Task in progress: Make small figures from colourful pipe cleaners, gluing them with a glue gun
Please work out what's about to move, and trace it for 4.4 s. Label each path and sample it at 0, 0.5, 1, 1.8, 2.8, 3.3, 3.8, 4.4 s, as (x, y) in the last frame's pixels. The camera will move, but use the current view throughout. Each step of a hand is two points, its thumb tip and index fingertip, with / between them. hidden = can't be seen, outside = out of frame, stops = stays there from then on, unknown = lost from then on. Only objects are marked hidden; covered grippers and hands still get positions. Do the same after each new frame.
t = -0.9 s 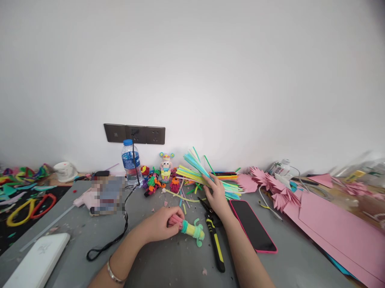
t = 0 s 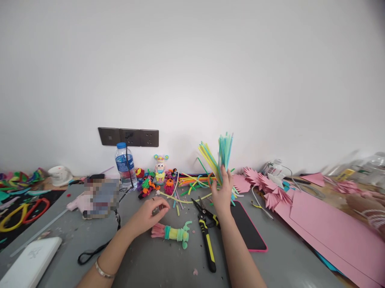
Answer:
bunch of pastel blue, green and yellow pipe cleaners: (221, 166) (215, 168) (204, 178) (212, 171) (193, 170) (192, 174) stops
long black pipe cleaner: hidden hidden hidden hidden hidden (183, 181) (179, 189) (177, 187)
left hand: (166, 208)/(169, 212) (173, 196)/(174, 197) (179, 175)/(185, 169) (180, 175)/(179, 175) (183, 175)/(183, 178) (170, 183)/(170, 189) (165, 195)/(166, 198) (163, 196)/(162, 192)
right hand: (217, 181)/(221, 165) (219, 181)/(227, 165) (205, 186)/(204, 173) (219, 179)/(219, 174) (194, 185)/(191, 174) (194, 188)/(191, 179) (206, 187)/(203, 182) (214, 241)/(214, 212)

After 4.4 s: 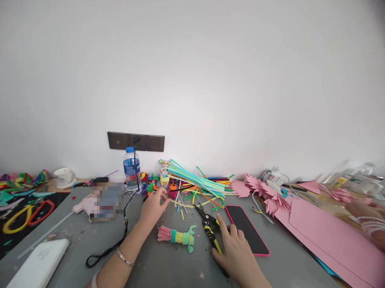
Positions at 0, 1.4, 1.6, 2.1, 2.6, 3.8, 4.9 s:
black and yellow cutters: (212, 232) (205, 214) (202, 218) (201, 219) stops
left hand: (168, 199)/(167, 196) (168, 198)/(168, 201) (167, 199)/(167, 201) (168, 199)/(168, 203) (169, 202)/(170, 205) (171, 203)/(170, 207) (169, 203)/(167, 208)
right hand: (218, 245)/(218, 216) (204, 221)/(198, 219) (202, 224)/(189, 214) (201, 225)/(188, 214) (199, 228)/(185, 215) (199, 228)/(187, 217) (199, 228)/(189, 221)

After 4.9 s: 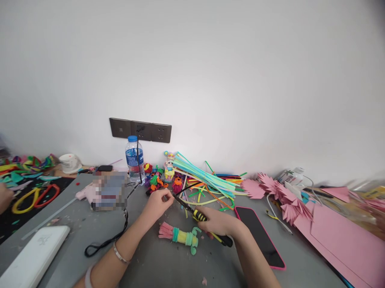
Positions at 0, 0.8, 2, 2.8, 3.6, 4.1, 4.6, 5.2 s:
black and yellow cutters: (204, 220) (210, 217) (213, 221) (206, 220) (206, 220) (206, 220) (208, 217) (213, 215)
small black pipe cleaner piece: hidden hidden hidden hidden hidden hidden (177, 200) (178, 209)
left hand: (172, 198)/(170, 204) (175, 206)/(175, 210) (177, 188)/(177, 191) (177, 196)/(176, 200) (174, 191)/(175, 197) (175, 195)/(176, 200) (174, 199)/(174, 204) (175, 191)/(177, 190)
right hand: (204, 228)/(193, 219) (205, 224)/(202, 222) (203, 225)/(206, 225) (200, 225)/(195, 220) (200, 225)/(194, 218) (202, 225)/(194, 219) (201, 221)/(203, 225) (209, 219)/(207, 225)

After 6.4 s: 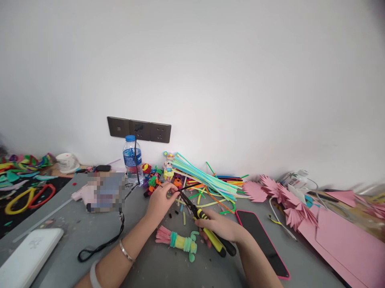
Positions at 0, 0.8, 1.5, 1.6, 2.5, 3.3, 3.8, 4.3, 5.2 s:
black and yellow cutters: (206, 222) (204, 223) (204, 224) (206, 223) (214, 203) stops
small black pipe cleaner piece: hidden hidden hidden (176, 194) (177, 197) (181, 205) (183, 212) stops
left hand: (177, 192)/(177, 193) (175, 192)/(176, 196) (175, 193)/(176, 198) (174, 193)/(175, 197) (176, 196)/(175, 199) (181, 205)/(179, 209) (183, 212)/(180, 215) (182, 206)/(179, 208) (182, 209)/(179, 212)
right hand: (195, 224)/(197, 222) (194, 227)/(188, 215) (192, 223)/(194, 221) (197, 220)/(200, 224) (190, 194)/(190, 192) (181, 207)/(183, 207) (182, 213)/(185, 211) (182, 206)/(183, 207) (183, 209)/(182, 211)

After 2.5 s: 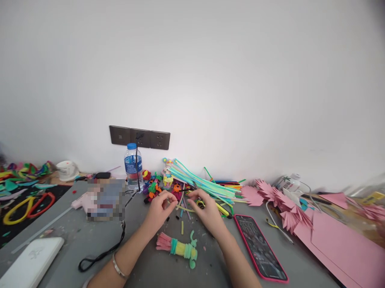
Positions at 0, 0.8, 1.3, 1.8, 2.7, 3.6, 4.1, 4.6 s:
small black pipe cleaner piece: (177, 202) (181, 210) (183, 217) (182, 213) (182, 215) (182, 216) (175, 225) (175, 225)
left hand: (176, 201)/(175, 204) (181, 210)/(179, 214) (184, 217)/(180, 220) (182, 211)/(179, 214) (182, 214)/(179, 218) (174, 204)/(173, 207) (171, 207)/(170, 212) (173, 206)/(172, 211)
right hand: (189, 199)/(190, 197) (181, 212)/(183, 212) (182, 218)/(185, 216) (183, 211)/(183, 212) (183, 214)/(182, 216) (182, 211)/(183, 212) (178, 219)/(177, 221) (180, 214)/(179, 217)

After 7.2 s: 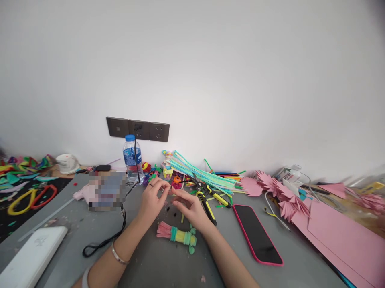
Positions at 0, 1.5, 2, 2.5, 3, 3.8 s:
small black pipe cleaner piece: (168, 209) (168, 208) (174, 196) (177, 197) (178, 195) (176, 192)
small black pipe cleaner piece: (171, 187) (175, 207) stops
left hand: (167, 186)/(169, 190) (168, 207)/(166, 209) (175, 195)/(173, 200) (177, 195)/(175, 196) (176, 194)/(176, 197) (172, 191)/(174, 194)
right hand: (174, 202)/(170, 191) (181, 202)/(176, 204) (177, 198)/(175, 197) (177, 196)/(179, 198) (179, 193)/(180, 197) (180, 193)/(176, 194)

